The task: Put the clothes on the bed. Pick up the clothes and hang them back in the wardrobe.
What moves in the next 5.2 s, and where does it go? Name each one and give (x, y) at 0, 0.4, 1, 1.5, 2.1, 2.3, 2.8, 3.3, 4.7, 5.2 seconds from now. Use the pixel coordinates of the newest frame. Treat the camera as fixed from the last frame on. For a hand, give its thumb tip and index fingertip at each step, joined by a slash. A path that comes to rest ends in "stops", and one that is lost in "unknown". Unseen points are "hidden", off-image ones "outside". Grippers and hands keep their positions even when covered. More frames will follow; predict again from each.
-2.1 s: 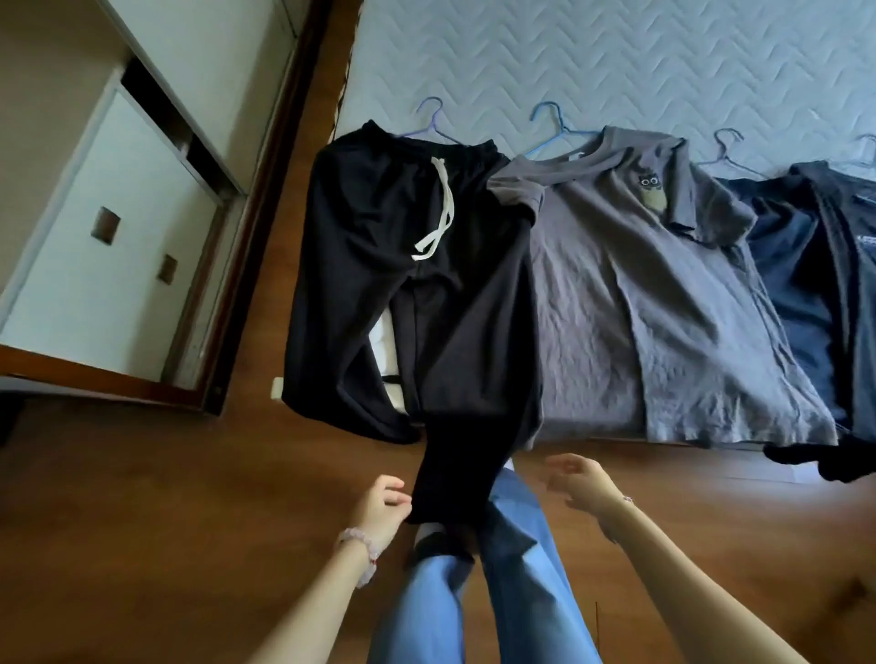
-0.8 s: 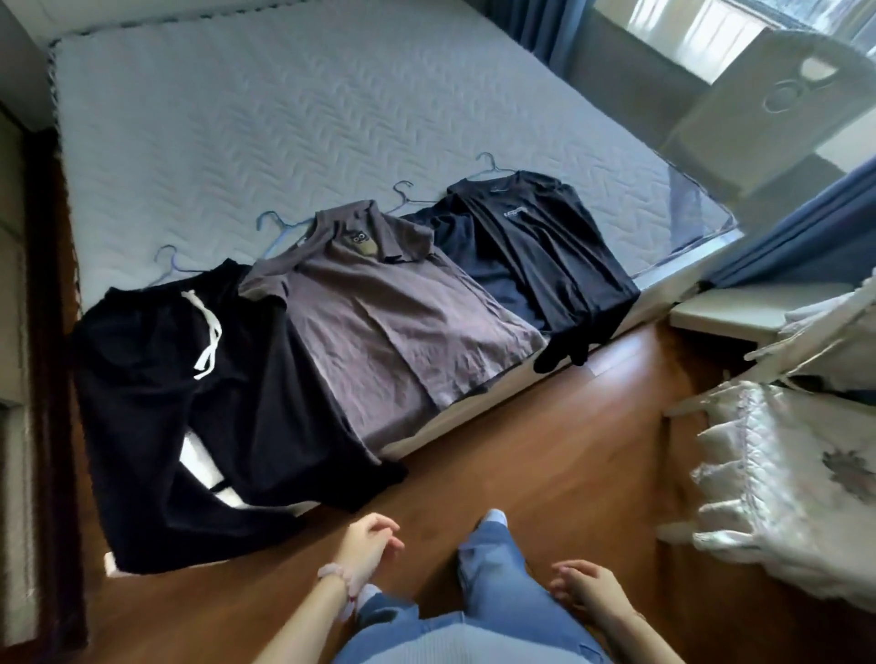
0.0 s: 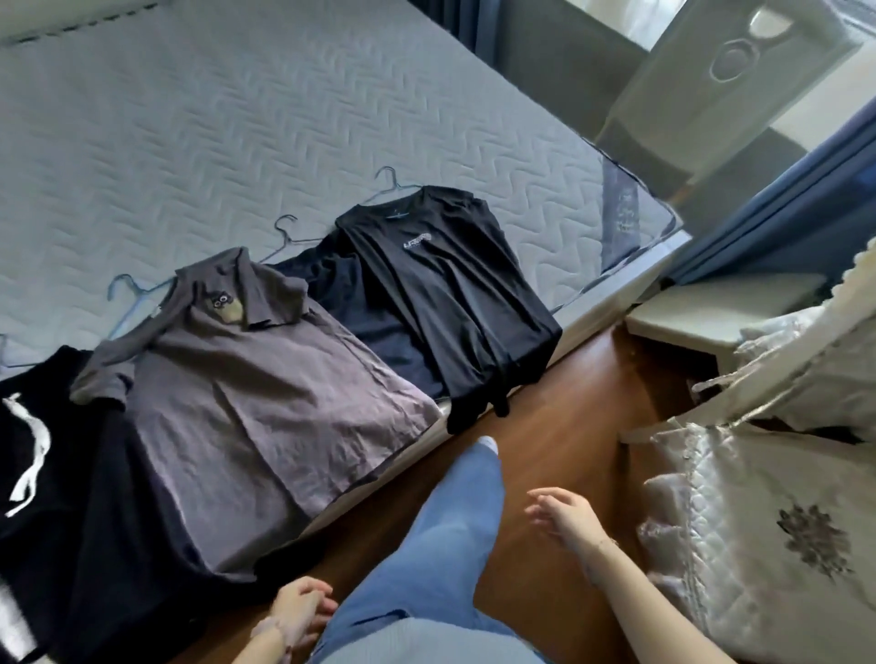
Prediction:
black logo T-shirt on blue hanger: (452, 288) (452, 288) (452, 288) (452, 288) (449, 294) (444, 279) (384, 256) (356, 306) (323, 255) (194, 304)
gray cat T-shirt on blue hanger: (260, 411) (260, 411) (260, 411) (260, 411) (260, 411) (260, 411) (260, 411) (240, 400) (178, 377) outside
left hand: (317, 596)/(335, 600) (451, 361)/(458, 357) (447, 369)/(459, 357) (353, 277)/(361, 268) (331, 279)/(324, 275) (326, 270)/(319, 266) (222, 276)/(202, 272) (102, 343)/(83, 346) outside unknown
right hand: (544, 501)/(530, 499) (609, 424)/(598, 422) (532, 242)/(521, 243) (432, 190)/(423, 189) (435, 200)/(440, 199) (427, 183)/(435, 193) (338, 144)/(349, 148) (284, 235)/(294, 238) (247, 139)/(252, 149) outside

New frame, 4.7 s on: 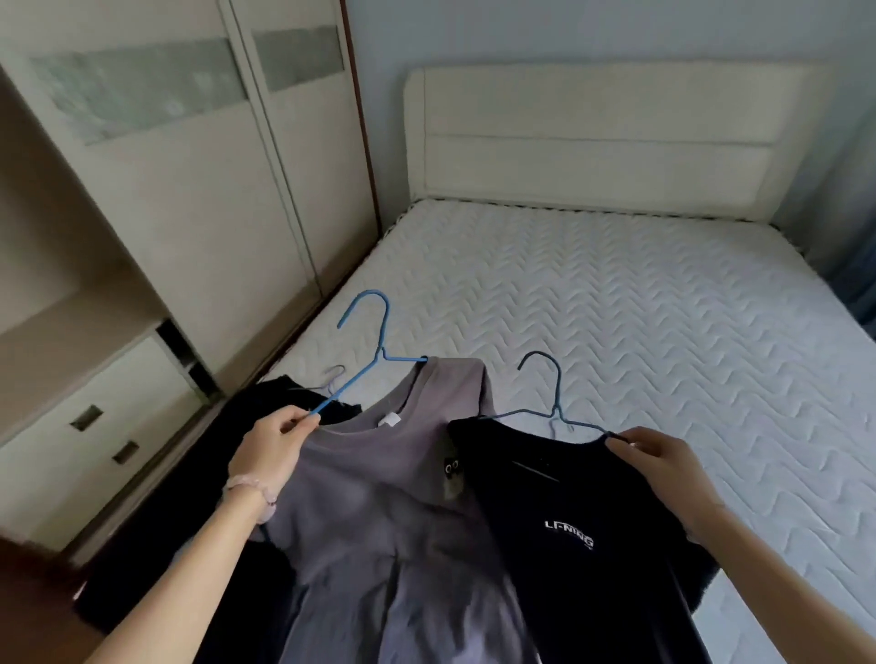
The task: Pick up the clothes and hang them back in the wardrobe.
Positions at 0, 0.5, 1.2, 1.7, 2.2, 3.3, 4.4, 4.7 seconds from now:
black logo T-shirt on blue hanger: (589, 561) (458, 662) outside outside outside outside outside outside
gray cat T-shirt on blue hanger: (390, 548) outside hidden hidden outside outside outside outside
left hand: (316, 415)/(316, 429) outside unknown
right hand: (606, 442)/(605, 453) (435, 426)/(442, 450) outside outside outside outside outside outside

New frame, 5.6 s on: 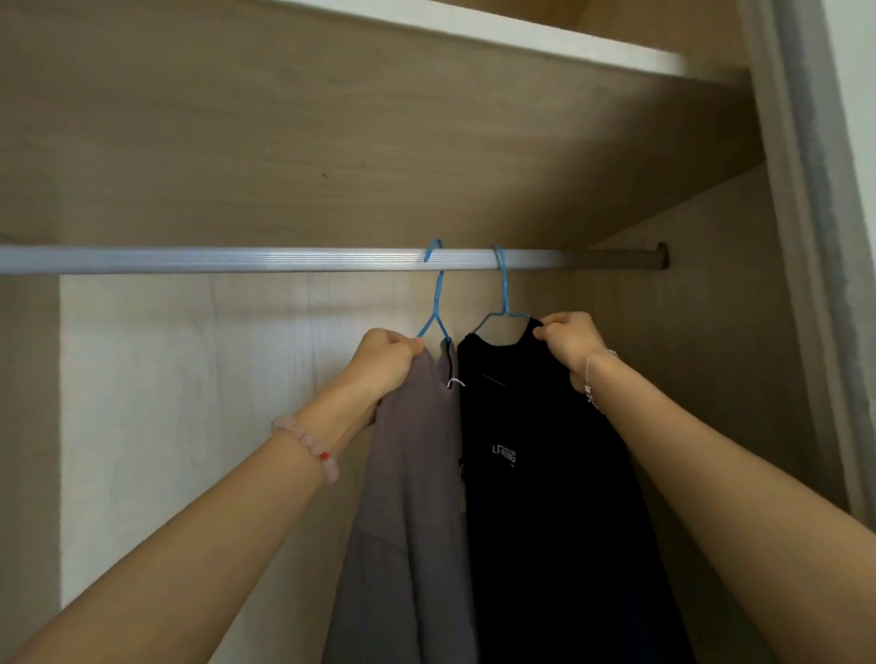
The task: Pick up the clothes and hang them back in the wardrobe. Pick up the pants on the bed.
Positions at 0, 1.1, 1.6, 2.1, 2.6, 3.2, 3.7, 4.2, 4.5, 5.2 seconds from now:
black logo T-shirt on blue hanger: (554, 507) (565, 616) outside stops
gray cat T-shirt on blue hanger: (408, 520) (463, 626) outside stops
left hand: (421, 336)/(430, 356) (447, 407)/(451, 396) outside unknown
right hand: (532, 333)/(525, 330) (584, 431)/(585, 411) outside unknown

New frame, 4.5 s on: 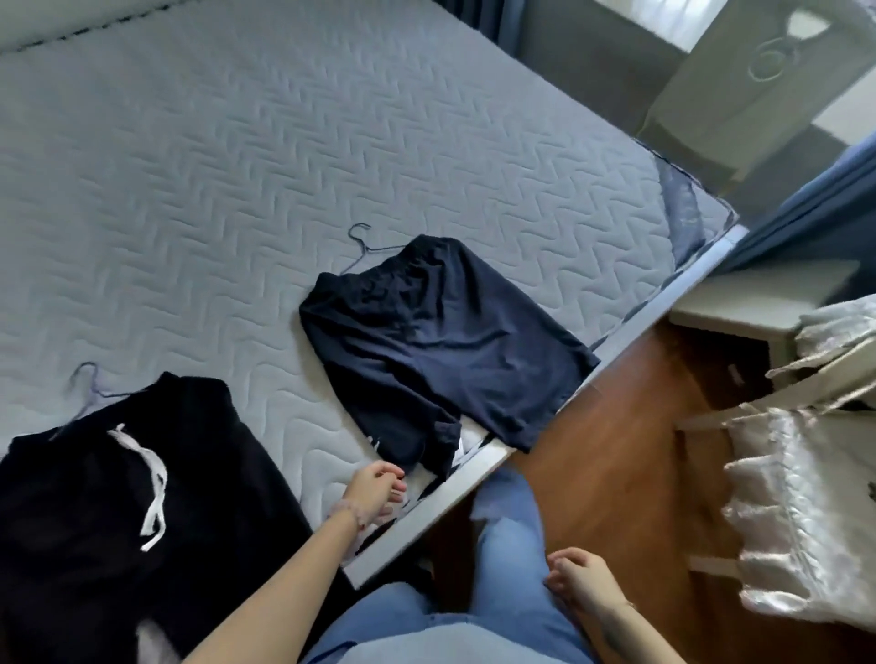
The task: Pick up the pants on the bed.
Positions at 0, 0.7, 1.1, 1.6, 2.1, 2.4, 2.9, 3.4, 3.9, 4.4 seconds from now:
black drawstring pants on purple hanger: (144, 534) (144, 534) (144, 534) (144, 534) (144, 534) (144, 534) (185, 514) (193, 512) (119, 522) outside
navy shorts on purple hanger: (441, 349) (441, 349) (441, 349) (422, 338) (385, 310) (325, 334) (306, 363) (319, 367) (290, 353) (89, 308)
left hand: (389, 484)/(403, 482) (374, 447)/(382, 439) (310, 389)/(317, 379) (295, 400)/(290, 393) (224, 413)/(213, 406) (102, 446)/(90, 440) (57, 437)/(53, 428) (61, 426)/(65, 428) outside outside
right hand: (562, 579)/(550, 580) (455, 313)/(448, 319) (397, 257)/(392, 256) (395, 253)/(398, 257) (345, 236)/(345, 239) (264, 268)/(265, 271) (267, 305)/(266, 312) (285, 308)/(277, 313) (243, 288)/(243, 293) (5, 154)/(19, 169)

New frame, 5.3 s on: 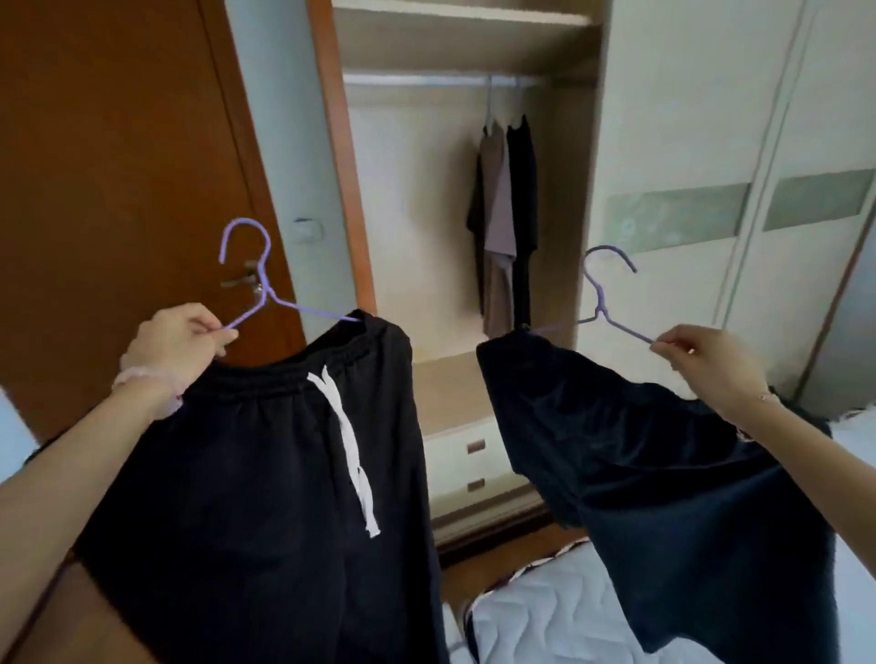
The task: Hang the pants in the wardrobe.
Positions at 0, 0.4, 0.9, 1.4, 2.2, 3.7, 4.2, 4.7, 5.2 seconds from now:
black drawstring pants on purple hanger: (267, 513) (188, 481) (286, 397) (388, 330) (435, 264) hidden (383, 180) (392, 195) (393, 204)
navy shorts on purple hanger: (671, 486) (440, 424) (449, 369) (507, 320) (488, 258) (428, 184) (437, 170) (448, 180) (445, 189)
left hand: (240, 325)/(233, 339) (203, 344)/(195, 351) (303, 310)/(297, 315) (396, 258)/(395, 258) (426, 209)/(428, 210) unknown
right hand: (657, 344)/(654, 352) (457, 309)/(455, 317) (466, 276)/(464, 283) (523, 241)/(522, 249) (488, 203)/(487, 210) (421, 126)/(415, 126) (427, 102)/(426, 103) (435, 119)/(432, 119) (435, 120)/(434, 124)

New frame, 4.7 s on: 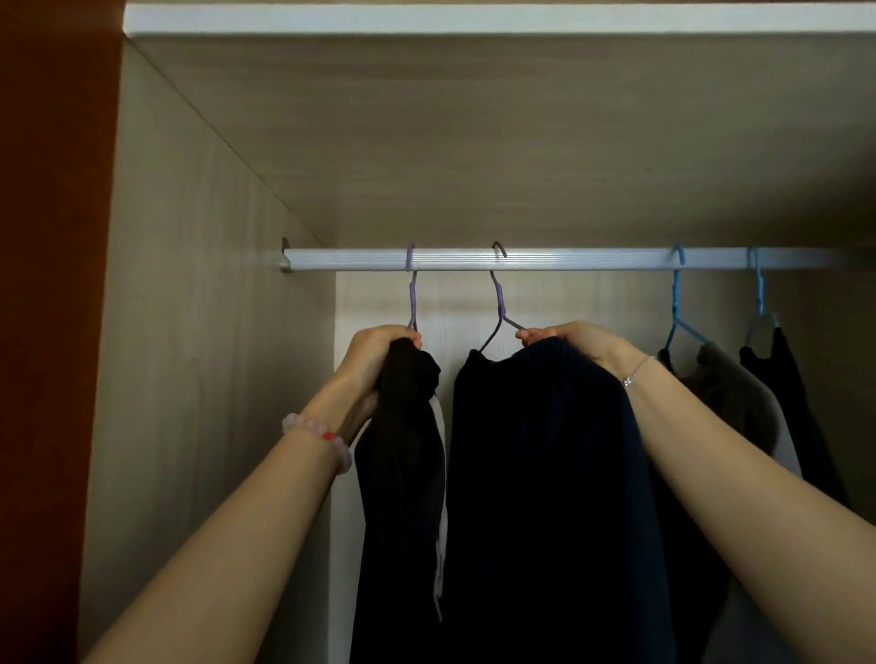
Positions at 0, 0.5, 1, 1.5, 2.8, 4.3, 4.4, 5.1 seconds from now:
black drawstring pants on purple hanger: (400, 507) (390, 545) (395, 554) (380, 584) (439, 586) hidden hidden hidden
navy shorts on purple hanger: (554, 507) (544, 536) (524, 545) (553, 580) (639, 634) hidden hidden hidden
left hand: (417, 340)/(420, 344) (411, 333)/(418, 343) (411, 370)/(398, 339) (385, 388)/(385, 359) (456, 402)/(474, 368) unknown
right hand: (522, 336)/(509, 336) (521, 339)/(515, 350) (515, 386)/(515, 377) (544, 392)/(540, 384) (643, 463)/(635, 449) unknown

